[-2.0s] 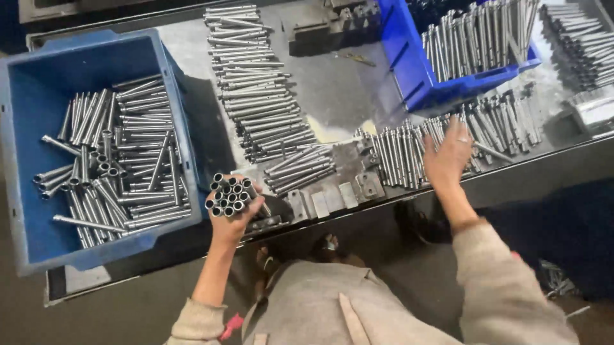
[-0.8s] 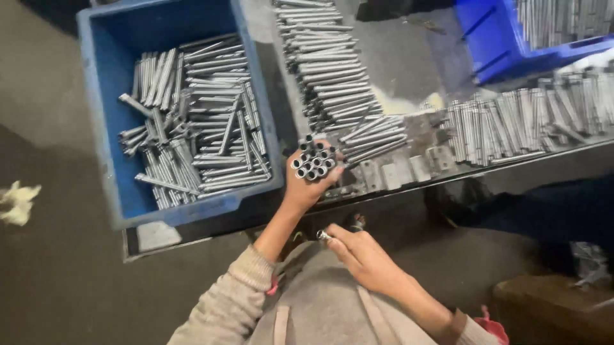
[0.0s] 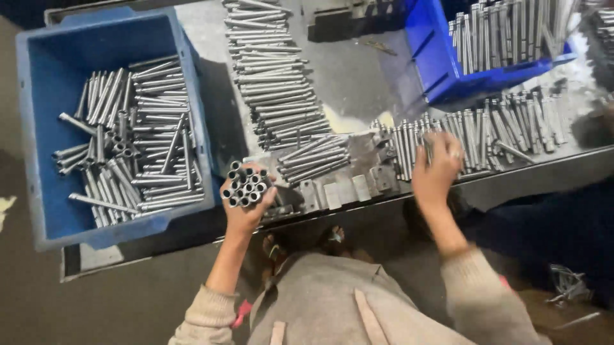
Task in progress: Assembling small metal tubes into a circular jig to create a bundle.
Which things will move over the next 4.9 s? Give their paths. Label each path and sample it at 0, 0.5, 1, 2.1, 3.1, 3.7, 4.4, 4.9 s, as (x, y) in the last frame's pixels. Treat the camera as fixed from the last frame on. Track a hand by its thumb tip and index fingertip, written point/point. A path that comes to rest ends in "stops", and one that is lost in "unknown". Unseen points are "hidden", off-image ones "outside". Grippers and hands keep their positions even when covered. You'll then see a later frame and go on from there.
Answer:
steel tube: hidden (319, 203) (282, 253) (339, 203) (342, 205) (347, 202) (388, 190) (346, 209)
left hand: (277, 187)/(266, 175) (271, 190)/(258, 176) (266, 194)/(256, 180) (281, 191)/(270, 180) stops
right hand: (414, 156)/(417, 149) (303, 190)/(296, 196) (278, 224)/(268, 239) (320, 210)/(322, 208) (320, 210)/(324, 208) (334, 211)/(333, 197) (371, 196)/(372, 169) (335, 225)/(334, 206)

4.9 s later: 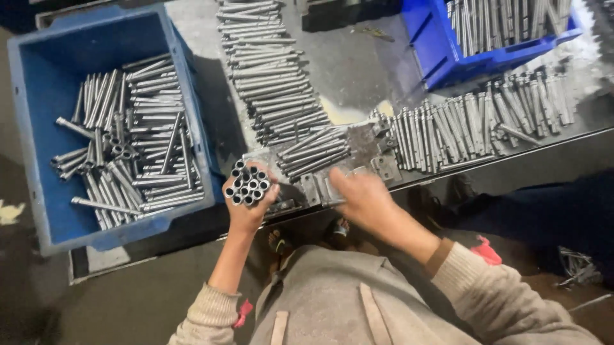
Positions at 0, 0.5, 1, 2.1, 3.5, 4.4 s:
bundle of metal tubes: (248, 184) (255, 192) (246, 178) (251, 184) (247, 179) (236, 176)
steel tube: hidden hidden (295, 222) (288, 241) hidden hidden
left hand: (280, 181)/(274, 179) (287, 189)/(273, 173) (272, 182)/(261, 168) (272, 184)/(263, 176) (275, 177)/(263, 172) (263, 175)/(253, 161)
right hand: (340, 216)/(338, 197) (414, 132)/(434, 110) (300, 214)/(289, 225) (291, 244)/(284, 235) (437, 118)/(474, 95) (289, 186)/(282, 187)

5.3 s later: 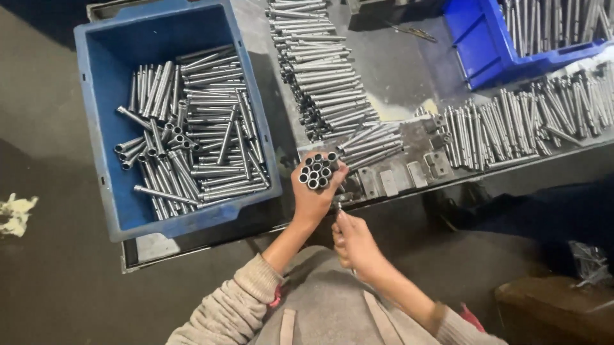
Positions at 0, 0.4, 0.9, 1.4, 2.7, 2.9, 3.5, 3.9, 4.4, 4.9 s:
bundle of metal tubes: (318, 171) (317, 177) (331, 175) (323, 184) (321, 177) (319, 176) (327, 184) (309, 180) (310, 180) (317, 175)
steel tube: (346, 238) (352, 221) (317, 52) hidden hidden hidden hidden hidden hidden hidden
steel tube: hidden hidden hidden (344, 174) (403, 194) (399, 184) hidden hidden hidden hidden
steel tube: hidden hidden hidden hidden hidden hidden hidden (358, 213) (345, 242) (376, 206)
left hand: (343, 170)/(336, 169) (340, 173)/(331, 162) (350, 170)/(343, 164) (339, 177)/(335, 167) (345, 172)/(340, 165) (344, 170)/(337, 164) (352, 178)/(342, 170) (334, 173)/(327, 174) (331, 176)/(328, 175) (338, 176)/(333, 164)
right hand: (338, 211)/(338, 234) (353, 222)/(360, 229) (304, 62)/(291, 49) (348, 182)/(336, 170) (383, 192)/(385, 190) (381, 190)/(385, 189) (452, 138)/(451, 127) (355, 211)/(349, 223) (339, 215)/(338, 238) (379, 217)/(365, 208)

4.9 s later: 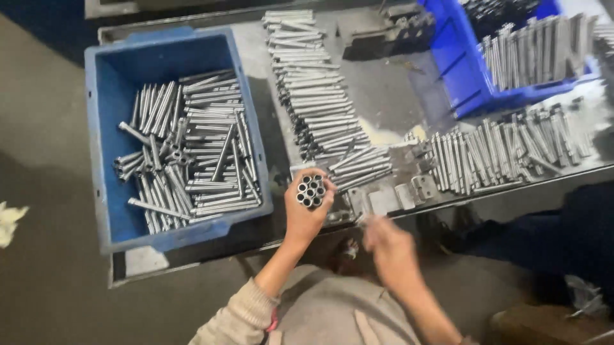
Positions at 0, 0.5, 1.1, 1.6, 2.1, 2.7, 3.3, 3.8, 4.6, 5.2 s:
bundle of metal tubes: (311, 191) (313, 194) (327, 200) (308, 193) (309, 192) (313, 192) (321, 201) (305, 192) (307, 193) (306, 188)
steel tube: (368, 222) (391, 214) hidden hidden hidden hidden hidden hidden hidden hidden
steel tube: hidden hidden (353, 197) (340, 255) (313, 265) hidden hidden hidden hidden hidden
steel tube: hidden hidden hidden hidden hidden hidden hidden (338, 256) (384, 198) hidden
left hand: (331, 192)/(326, 180) (339, 183)/(333, 184) (349, 192)/(343, 184) (327, 190)/(325, 184) (328, 189)/(327, 183) (333, 183)/(333, 182) (344, 189)/(336, 182) (326, 182)/(323, 187) (329, 182)/(327, 186) (332, 183)/(333, 182)
right hand: (372, 233)/(358, 224) (379, 217)/(379, 212) (352, 200)/(349, 183) (334, 234)/(331, 253) (319, 269)/(322, 273) (371, 211)/(371, 209) (370, 188)/(365, 176) (331, 230)/(324, 247) (370, 206)/(368, 203) (437, 155)/(458, 132)

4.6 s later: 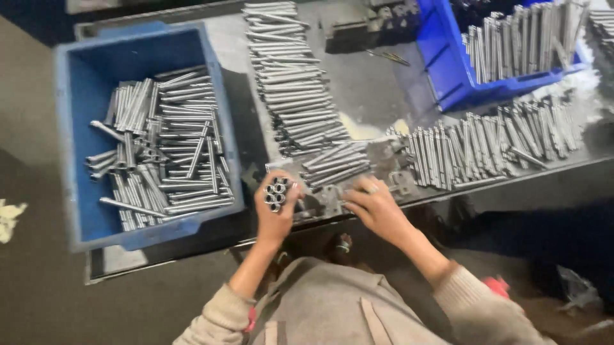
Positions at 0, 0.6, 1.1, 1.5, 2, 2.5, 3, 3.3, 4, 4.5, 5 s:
steel tube: hidden hidden (304, 245) (280, 265) (360, 199) hidden hidden hidden hidden hidden hidden
steel tube: hidden hidden hidden hidden hidden hidden (316, 225) (302, 250) (301, 262) (358, 199) hidden
left hand: (299, 182)/(298, 186) (301, 183)/(303, 183) (293, 187)/(294, 195) (297, 185)/(297, 195) (309, 187)/(308, 192) (305, 186)/(302, 164) (286, 183)/(293, 196) (292, 184)/(290, 203) (290, 184)/(286, 207) (292, 180)/(294, 195) (313, 196)/(313, 186)
right hand: (345, 206)/(344, 203) (413, 155)/(433, 132) (304, 232)/(301, 253) (281, 266)/(283, 274) (348, 205)/(350, 205) (447, 143)/(476, 123) (314, 223)/(308, 236) (300, 234)/(297, 254) (307, 266)/(298, 261) (344, 208)/(346, 206) (437, 149)/(453, 127)

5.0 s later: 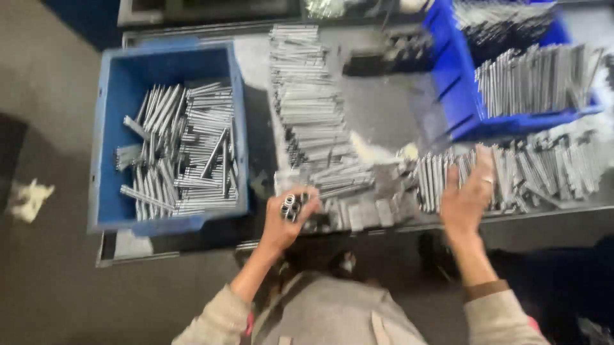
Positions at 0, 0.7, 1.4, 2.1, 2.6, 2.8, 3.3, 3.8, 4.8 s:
bundle of metal tubes: (292, 206) (271, 206) (287, 198) (282, 196) (282, 198) (280, 195) (286, 206) (274, 200) (278, 197)
steel tube: hidden (304, 266) (359, 213) (364, 222) (362, 218) (383, 256) hidden hidden hidden
steel tube: hidden hidden hidden hidden hidden hidden hidden (303, 247) (362, 226)
left hand: (318, 206)/(320, 196) (293, 198)/(300, 200) (307, 195)/(305, 186) (296, 188)/(305, 183) (296, 187)/(304, 183) (295, 186)/(303, 180) (302, 198)/(308, 178) (290, 190)/(303, 182) (291, 185)/(307, 184)
right hand: (446, 172)/(463, 152) (304, 241)/(300, 262) (347, 221)/(349, 219) (351, 220)/(357, 226) (347, 221)/(352, 224) (367, 254)/(370, 256) (422, 176)/(424, 160) (305, 243)/(294, 254) (348, 223)/(351, 223)

